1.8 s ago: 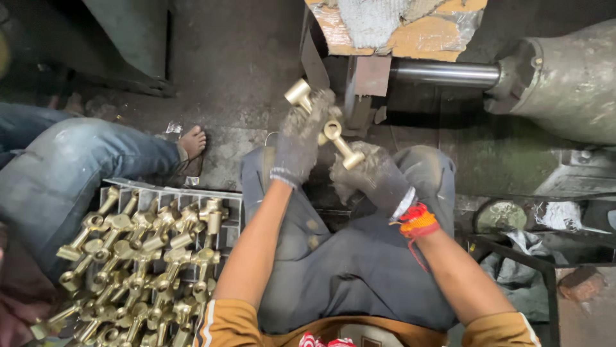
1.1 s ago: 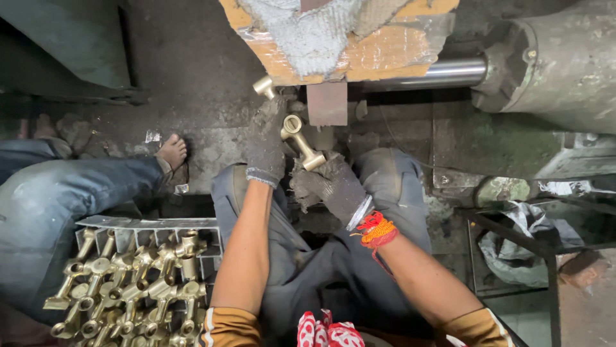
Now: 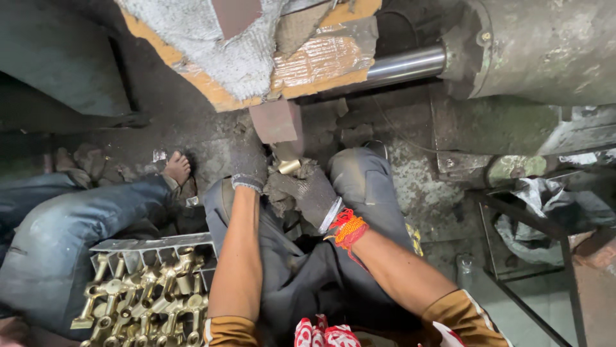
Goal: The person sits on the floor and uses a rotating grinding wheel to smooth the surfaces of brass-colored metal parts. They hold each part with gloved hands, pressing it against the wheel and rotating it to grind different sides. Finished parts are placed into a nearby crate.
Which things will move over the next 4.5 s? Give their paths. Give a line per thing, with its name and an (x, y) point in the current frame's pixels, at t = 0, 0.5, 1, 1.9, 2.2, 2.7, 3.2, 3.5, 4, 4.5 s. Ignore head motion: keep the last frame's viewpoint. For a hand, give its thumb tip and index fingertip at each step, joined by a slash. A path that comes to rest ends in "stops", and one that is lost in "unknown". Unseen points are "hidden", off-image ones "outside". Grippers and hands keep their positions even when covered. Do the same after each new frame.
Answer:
brass cross-shaped faucet body: (275, 144) (276, 142) (244, 191) (272, 133) (271, 158) (291, 150) (307, 212) (352, 292) (346, 330) (340, 269)
left hand: (266, 150)/(260, 129) (265, 141)/(264, 138) (223, 180)/(228, 163) (270, 127)/(270, 113) (306, 114)/(307, 100) (285, 132)/(285, 118) (258, 186)/(259, 165) (314, 276)/(306, 263) (315, 341)/(290, 313) (310, 304)/(302, 261)
right hand: (273, 178)/(273, 179) (277, 171)/(276, 180) (283, 233)/(282, 207) (286, 178)/(277, 173) (305, 169)/(295, 163) (293, 174)/(281, 164) (321, 206)/(305, 191) (374, 293)/(356, 266) (331, 326)/(346, 294) (344, 276)/(353, 243)

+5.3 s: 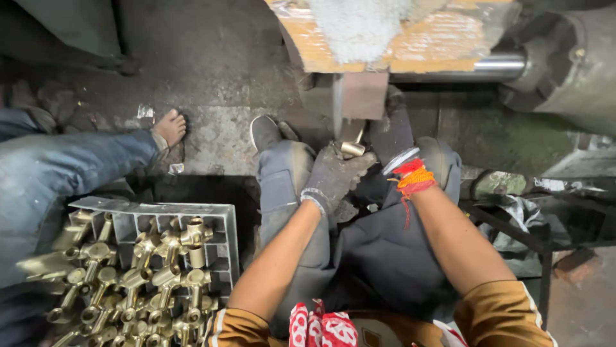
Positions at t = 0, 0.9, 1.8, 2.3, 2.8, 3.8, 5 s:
brass cross-shaped faucet body: (363, 128) (375, 118) (441, 220) (380, 111) (359, 130) (402, 214) (385, 134)
left hand: (373, 158)/(365, 162) (373, 154)/(366, 159) (382, 244)/(378, 218) (372, 162)/(369, 161) (370, 147)/(367, 147) (352, 171)/(366, 185) (346, 136)/(355, 139)
right hand: (372, 107)/(369, 92) (382, 109)/(381, 106) (468, 206)/(468, 184) (386, 116)/(379, 100) (368, 120)/(364, 111) (414, 241)/(427, 221) (412, 125)/(410, 138)

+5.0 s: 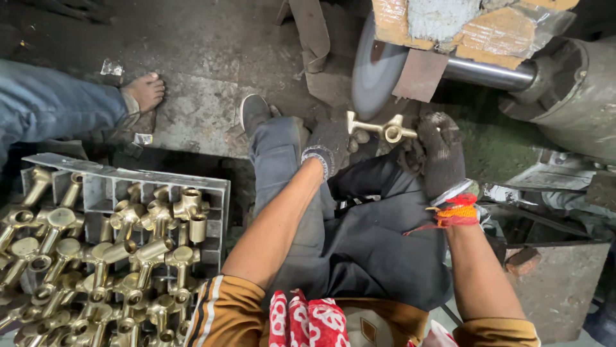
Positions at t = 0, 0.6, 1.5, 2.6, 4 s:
brass cross-shaped faucet body: (393, 130) (388, 127) (382, 141) (385, 128) (382, 130)
left hand: (349, 128)/(356, 133) (341, 112)/(359, 131) (337, 106)/(350, 124) (338, 111)/(350, 131) (338, 103)/(351, 126)
right hand: (425, 124)/(422, 136) (419, 135)/(422, 121) (415, 160)/(418, 154) (401, 146)/(407, 129) (416, 131)/(419, 125)

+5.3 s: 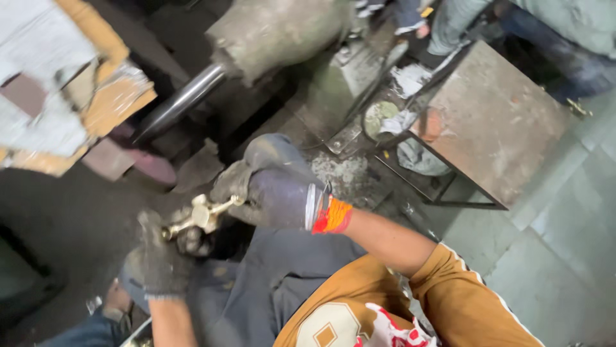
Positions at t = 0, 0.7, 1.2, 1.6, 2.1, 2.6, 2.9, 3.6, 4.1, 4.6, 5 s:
brass cross-shaped faucet body: (202, 214) (199, 198) (180, 190) (191, 182) (190, 174) (179, 190) (194, 200) (199, 197) (181, 183) stops
reddish-brown abrasive block: (429, 125) (428, 116) (208, 166) (152, 209) (148, 209) (294, 123) (435, 145) (439, 148) stops
left hand: (152, 215)/(180, 214) (156, 224)/(164, 209) (138, 196)/(163, 206) (149, 196)/(157, 211) (148, 193)/(178, 192) (132, 197)/(164, 204) (144, 199)/(171, 208) (144, 202)/(172, 194) (145, 193)/(172, 194) (151, 195)/(179, 196) (143, 199)/(180, 199)
right hand: (231, 217)/(219, 203) (415, 111)/(427, 117) (226, 169)/(214, 169) (169, 223)/(159, 199) (162, 222)/(147, 198) (295, 129)/(312, 100) (409, 139)/(415, 127) (230, 195)/(215, 176) (189, 180)/(186, 166) (191, 174)/(186, 163) (191, 171)/(186, 161)

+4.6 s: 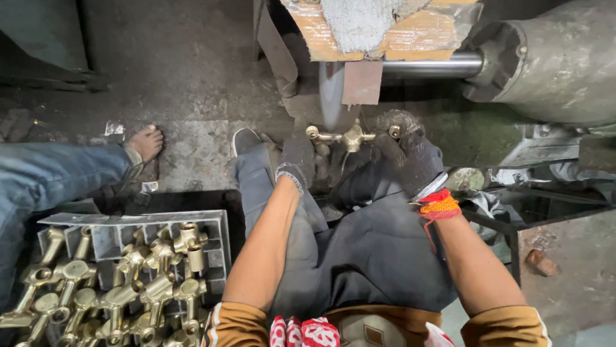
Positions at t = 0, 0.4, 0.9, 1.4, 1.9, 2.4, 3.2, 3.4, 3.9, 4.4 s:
brass cross-shaped faucet body: (353, 137) (354, 138) (355, 139) (356, 140) (356, 138) (357, 183) (402, 295) (399, 289) (390, 225) (353, 136)
left hand: (299, 116)/(323, 137) (296, 116)/(325, 142) (298, 114)/(328, 141) (302, 119)/(324, 147) (302, 123)/(324, 142) (300, 129)/(321, 155) (396, 205)/(414, 211) (384, 204)/(397, 195) (334, 179)/(340, 163) (300, 111)/(319, 136)
right hand: (383, 141)/(383, 127) (383, 138)/(382, 124) (383, 131)/(380, 129) (386, 124)/(387, 135) (385, 142)/(387, 138) (389, 217)/(403, 202) (375, 337)/(400, 314) (376, 336)/(396, 314) (422, 260)/(435, 240) (387, 138)/(383, 127)

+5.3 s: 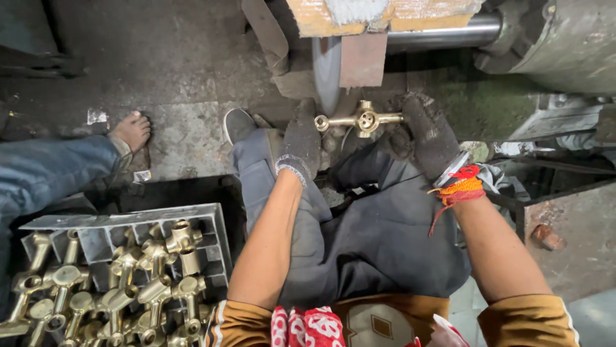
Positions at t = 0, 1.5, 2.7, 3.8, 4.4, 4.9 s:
brass cross-shaped faucet body: (366, 120) (376, 208) (419, 240) (372, 114) stops
left hand: (305, 95)/(326, 121) (325, 130)/(347, 154) (346, 169)/(348, 143) (312, 97)/(327, 114) (320, 106)/(318, 105) (330, 123)/(325, 119)
right hand: (406, 106)/(387, 115) (388, 260)/(404, 227) (460, 300)/(448, 271) (400, 103)/(399, 106) (412, 112)/(406, 99) (410, 136)/(408, 89)

